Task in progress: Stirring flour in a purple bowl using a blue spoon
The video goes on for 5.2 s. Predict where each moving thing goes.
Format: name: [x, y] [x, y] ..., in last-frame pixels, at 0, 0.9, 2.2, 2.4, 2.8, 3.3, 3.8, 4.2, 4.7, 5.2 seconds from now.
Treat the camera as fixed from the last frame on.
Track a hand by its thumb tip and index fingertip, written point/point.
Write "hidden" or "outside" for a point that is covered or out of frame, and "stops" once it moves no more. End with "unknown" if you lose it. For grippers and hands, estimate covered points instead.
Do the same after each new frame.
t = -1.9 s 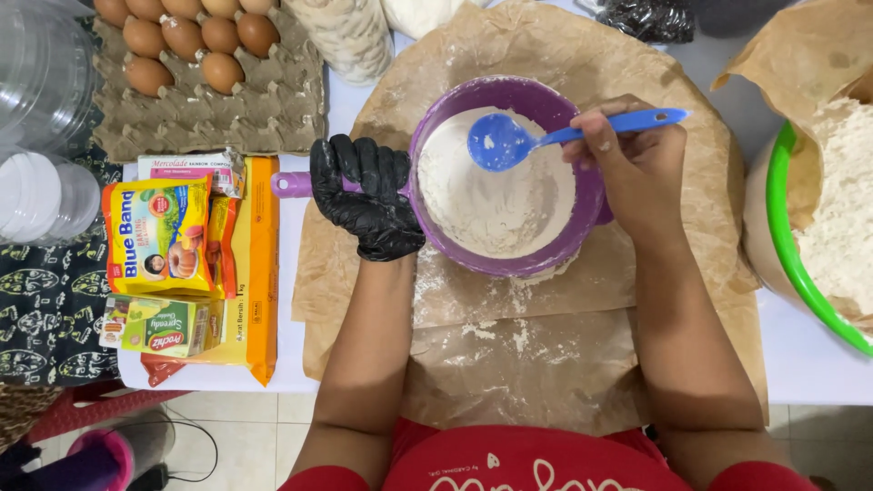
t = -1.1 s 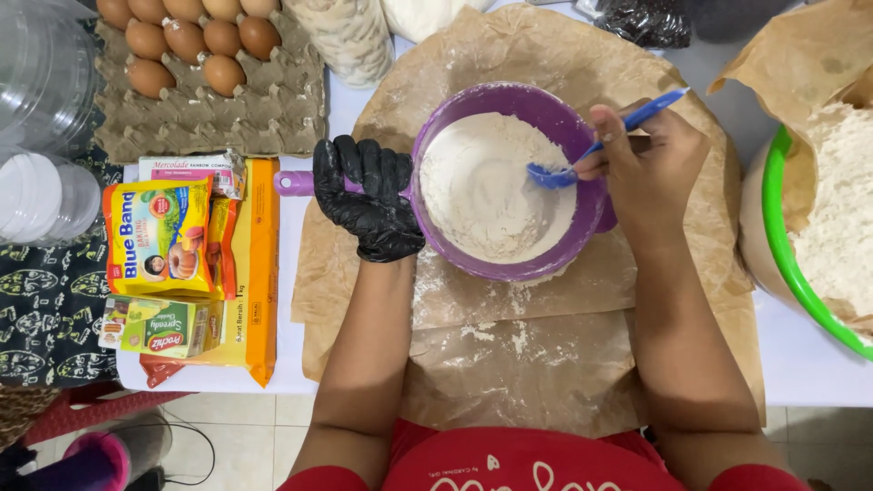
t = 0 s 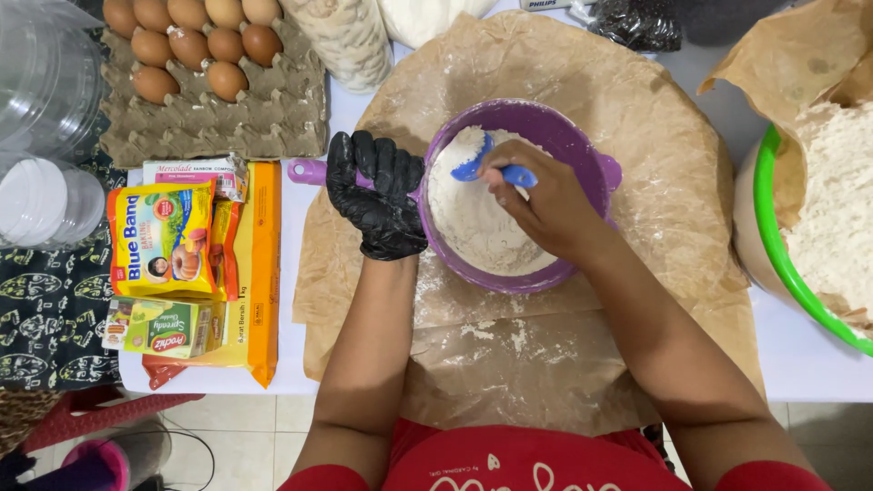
blue plastic spoon: [488, 166] [500, 205] [517, 162] [553, 159] [552, 148] [513, 161] [546, 165] [541, 141] [527, 187] [530, 150]
purple sieve with handle: [510, 194] [491, 179] stops
left hand: [337, 150]/[363, 175] [314, 165]/[341, 178] [316, 158]/[345, 182] [313, 161]/[342, 181] [319, 159]/[347, 182] [321, 156]/[351, 180] [317, 160]/[347, 181] stops
right hand: [488, 172]/[488, 173] [514, 194]/[498, 203] [559, 137]/[526, 152] [592, 117]/[560, 145] [584, 119]/[560, 142] [537, 138]/[527, 154] [566, 133]/[555, 153] [562, 133]/[551, 137] [543, 159]/[532, 177] [548, 142]/[541, 154]

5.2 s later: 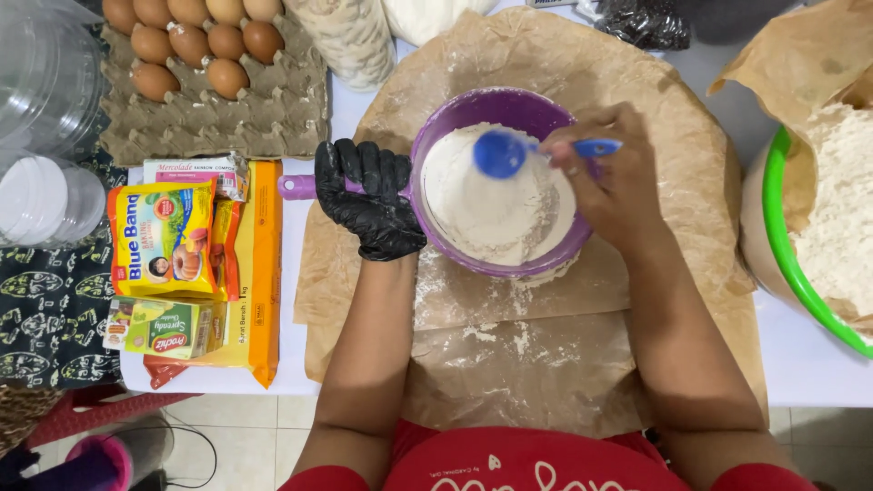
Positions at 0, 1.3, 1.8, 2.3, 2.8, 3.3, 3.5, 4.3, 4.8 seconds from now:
blue plastic spoon: [537, 150] [535, 203] [572, 172] [508, 143] [549, 132] [499, 171] [535, 145] [555, 147] [535, 219]
right hand: [557, 142]/[549, 153] [548, 179]/[543, 198] [591, 136]/[579, 159] [524, 153]/[512, 146] [566, 129]/[561, 144] [518, 178]/[509, 171] [547, 151]/[539, 143] [559, 153]/[550, 150] [538, 222]/[532, 214]

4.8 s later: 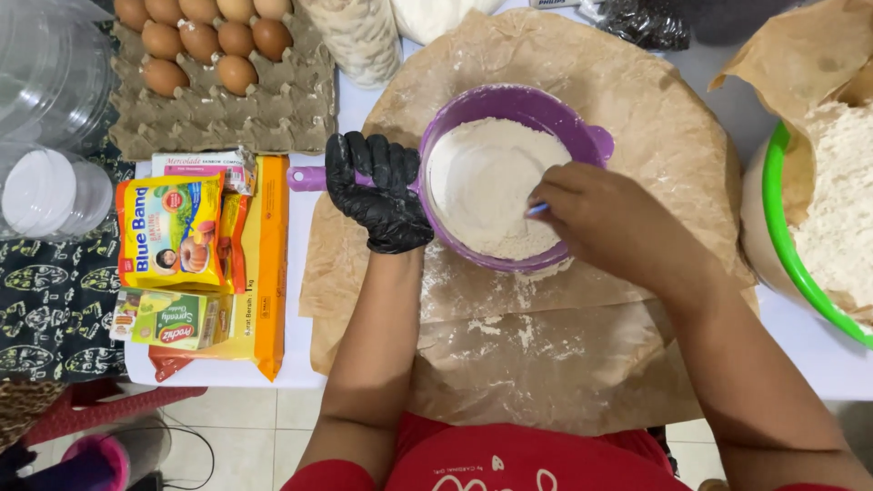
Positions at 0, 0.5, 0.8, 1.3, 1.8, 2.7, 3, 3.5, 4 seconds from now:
blue plastic spoon: [539, 209] [474, 185] [501, 136] [565, 128] [545, 155] [559, 163] [544, 175] [544, 144] [560, 144]
right hand: [542, 212]/[535, 205] [471, 170]/[481, 178] [507, 120]/[507, 140] [594, 104]/[579, 127] [567, 175]/[553, 183] [585, 125]/[571, 149] [568, 143]/[559, 161] [568, 140]/[560, 145] [583, 136]/[571, 141]

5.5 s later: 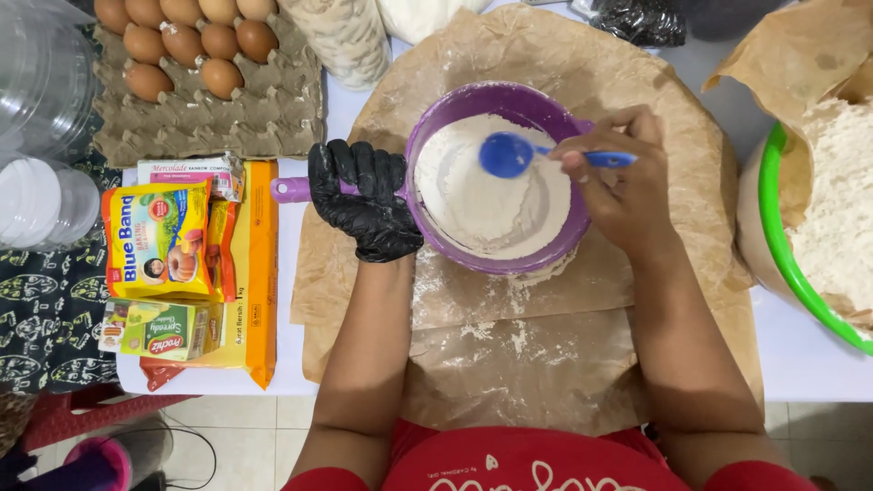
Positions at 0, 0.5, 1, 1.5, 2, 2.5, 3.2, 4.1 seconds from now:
blue plastic spoon: [546, 154] [539, 175] [532, 158] [553, 157] [546, 175] [534, 183] [503, 172] [525, 146]
left hand: [315, 164]/[345, 182] [314, 164]/[344, 182] [314, 157]/[340, 185] [297, 189]/[332, 187] [303, 177]/[334, 186] [303, 176]/[336, 186] [311, 185]/[347, 187] [310, 189]/[345, 187]
right hand: [562, 155]/[554, 158] [562, 169]/[556, 174] [552, 189]/[546, 186] [575, 174]/[558, 172] [569, 180]/[556, 194] [551, 193]/[541, 200] [522, 200]/[511, 188] [540, 174]/[530, 169]

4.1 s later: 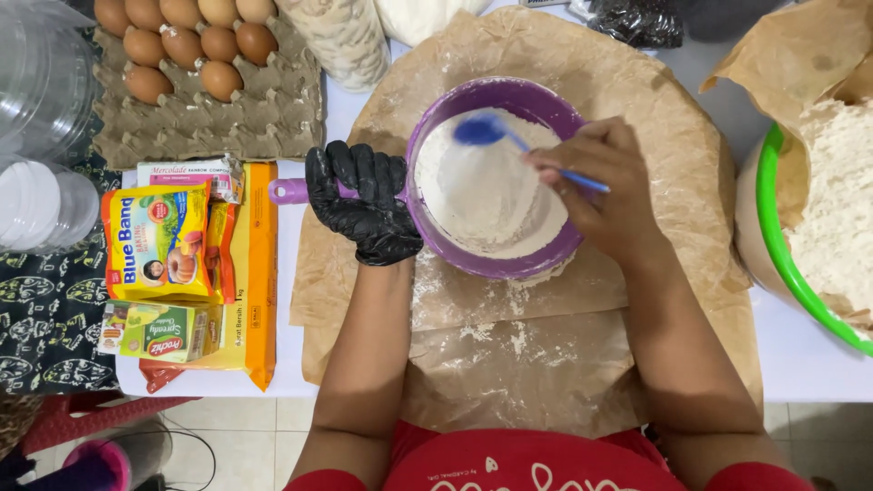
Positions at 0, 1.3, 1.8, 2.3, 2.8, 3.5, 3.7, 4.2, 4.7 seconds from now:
blue plastic spoon: [524, 147] hidden hidden hidden [524, 177] [600, 143] [591, 154] [574, 148] [526, 156]
left hand: [309, 190]/[344, 188] [317, 157]/[347, 180] [318, 160]/[348, 180] [319, 154]/[347, 179] [321, 150]/[347, 182] [314, 153]/[344, 188] [314, 154]/[343, 187] [314, 167]/[344, 186] [313, 169]/[343, 187]

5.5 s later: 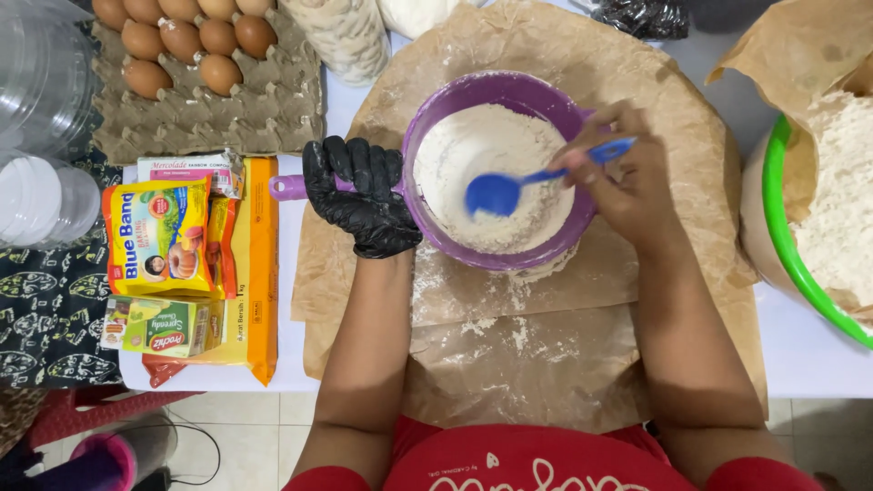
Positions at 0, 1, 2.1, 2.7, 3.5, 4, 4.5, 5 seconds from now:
blue plastic spoon: [540, 176] [549, 134] [544, 168] [552, 171] [545, 137] [573, 137] [536, 149] [556, 127]
left hand: [313, 153]/[342, 178] [307, 165]/[341, 180] [305, 177]/[337, 184] [306, 163]/[339, 181] [302, 175]/[335, 182] [304, 161]/[337, 182] [306, 176]/[339, 183] [302, 170]/[337, 180]
right hand: [565, 151]/[553, 159] [575, 149]/[562, 150] [574, 166]/[560, 166] [584, 157]/[562, 163] [584, 143]/[562, 146] [600, 142]/[581, 146] [568, 162]/[550, 154] [586, 146]/[565, 141]

